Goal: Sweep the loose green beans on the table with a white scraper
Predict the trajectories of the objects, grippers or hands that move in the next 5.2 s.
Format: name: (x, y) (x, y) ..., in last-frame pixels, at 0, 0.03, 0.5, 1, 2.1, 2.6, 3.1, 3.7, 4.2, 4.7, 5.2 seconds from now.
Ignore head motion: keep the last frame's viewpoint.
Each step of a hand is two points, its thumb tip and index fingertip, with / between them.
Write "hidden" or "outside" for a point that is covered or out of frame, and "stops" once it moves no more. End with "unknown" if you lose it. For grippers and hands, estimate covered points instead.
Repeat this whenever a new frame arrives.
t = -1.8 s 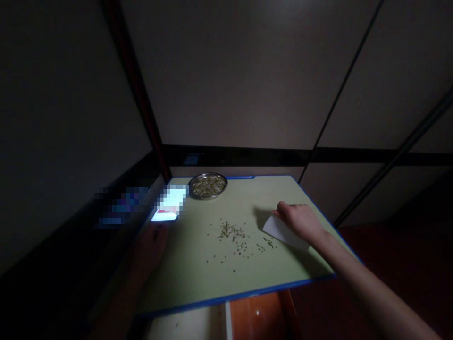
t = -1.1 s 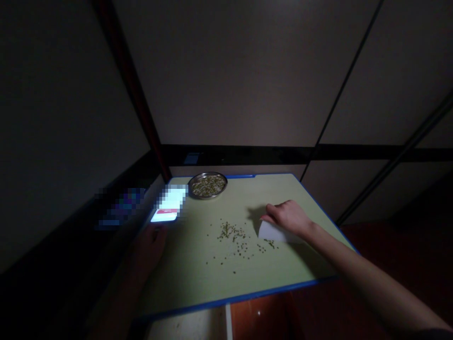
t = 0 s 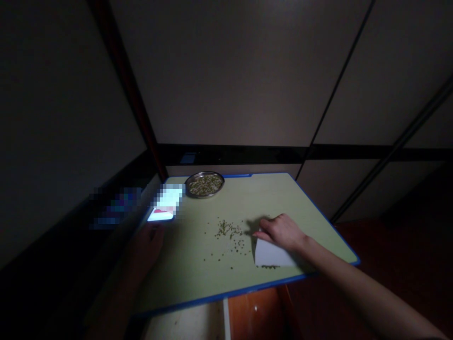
white flat scraper: (275, 251) (274, 252) (268, 262) (265, 265) (291, 225) (296, 232) (294, 224) (258, 226) (232, 227) (246, 224) (253, 226)
loose green beans: (229, 235) (229, 235) (229, 234) (229, 234) (231, 236) (231, 236) (231, 236) (233, 236) (229, 249) (231, 234) (230, 234)
right hand: (256, 234)/(265, 232) (255, 234)/(265, 232) (245, 245)/(258, 240) (241, 249)/(254, 243) (288, 202)/(291, 205) (291, 212)/(292, 213) (291, 204)/(293, 204) (257, 208)/(258, 208) (234, 204)/(237, 206) (246, 205)/(252, 207) (250, 204)/(255, 206)

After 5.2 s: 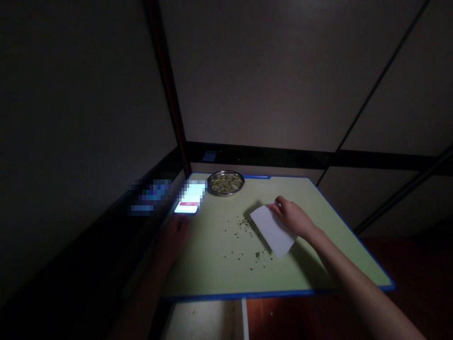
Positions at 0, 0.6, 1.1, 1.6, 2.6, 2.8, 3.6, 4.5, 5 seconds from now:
white flat scraper: (273, 229) (282, 263) (278, 232) (273, 238) (228, 269) (231, 272) (269, 260) (275, 242) (258, 266)
loose green beans: (249, 234) (255, 228) (247, 226) (245, 228) (255, 229) (256, 229) (252, 225) (255, 226) (256, 227)
right hand: (271, 206)/(275, 209) (267, 243)/(275, 240) (266, 220)/(274, 216) (258, 225)/(266, 221) (224, 302)/(213, 297) (229, 301)/(218, 292) (273, 283)/(253, 278) (280, 239)/(278, 240) (269, 263)/(260, 272)

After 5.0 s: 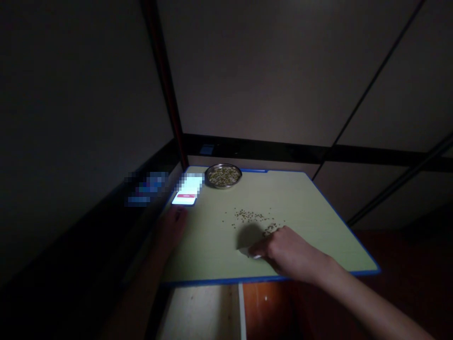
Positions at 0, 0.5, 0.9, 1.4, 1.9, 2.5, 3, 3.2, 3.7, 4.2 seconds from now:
white flat scraper: (253, 253) (263, 264) (271, 275) (271, 269) (272, 268) (284, 214) (280, 204) (285, 214) (303, 219) (295, 239)

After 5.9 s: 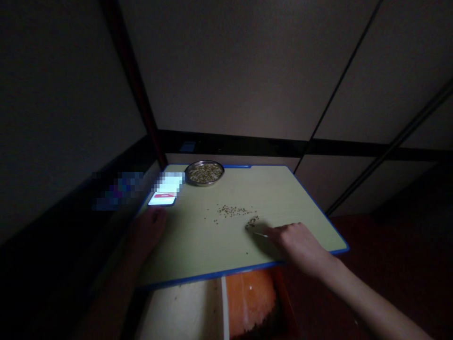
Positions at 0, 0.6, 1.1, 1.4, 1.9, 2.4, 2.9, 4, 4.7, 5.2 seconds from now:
white flat scraper: (265, 235) (248, 249) (258, 263) (263, 250) (267, 241) (248, 198) (203, 207) (238, 209) (239, 215) (240, 224)
loose green beans: (234, 213) (234, 213) (234, 213) (234, 213) (234, 213) (234, 213) (216, 221) (233, 224) (220, 235) (219, 234)
right hand: (276, 237)/(271, 241) (260, 247)/(255, 255) (272, 262)/(268, 271) (269, 248)/(271, 253) (271, 237)/(275, 242) (251, 196)/(252, 200) (207, 207)/(205, 209) (239, 206)/(243, 208) (237, 207)/(238, 206) (238, 216)/(241, 215)

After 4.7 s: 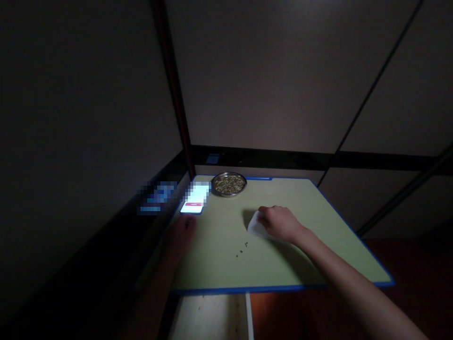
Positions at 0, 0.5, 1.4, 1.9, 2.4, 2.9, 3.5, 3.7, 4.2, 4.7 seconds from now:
white flat scraper: (263, 229) (264, 237) (255, 231) (242, 247) (269, 264) (249, 268) (281, 263) (281, 252) (267, 284) (274, 270)
loose green beans: (245, 246) (245, 246) (244, 246) (256, 222) (265, 229) stops
right hand: (261, 220)/(262, 218) (263, 229)/(265, 229) (258, 224)/(258, 223) (244, 249)/(244, 254) (275, 273)/(271, 283) (257, 269)/(248, 277) (295, 269)/(284, 275) (298, 259)/(287, 262) (281, 287)/(270, 299) (296, 278)/(279, 284)

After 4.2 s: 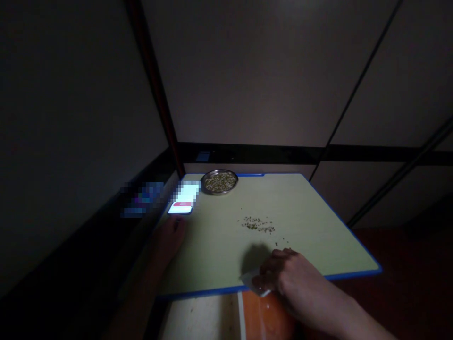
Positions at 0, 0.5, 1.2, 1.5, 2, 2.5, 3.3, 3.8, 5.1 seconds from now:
white flat scraper: (258, 282) (265, 268) (267, 277) (265, 266) (262, 269) (272, 264) (259, 268) (264, 273) (311, 233)
right hand: (271, 284)/(261, 297) (287, 274)/(270, 282) (288, 279)/(273, 285) (274, 267)/(267, 269) (266, 266)/(266, 268) (264, 257)/(261, 255) (262, 263)/(260, 263) (270, 269)/(269, 272) (320, 230)/(324, 228)

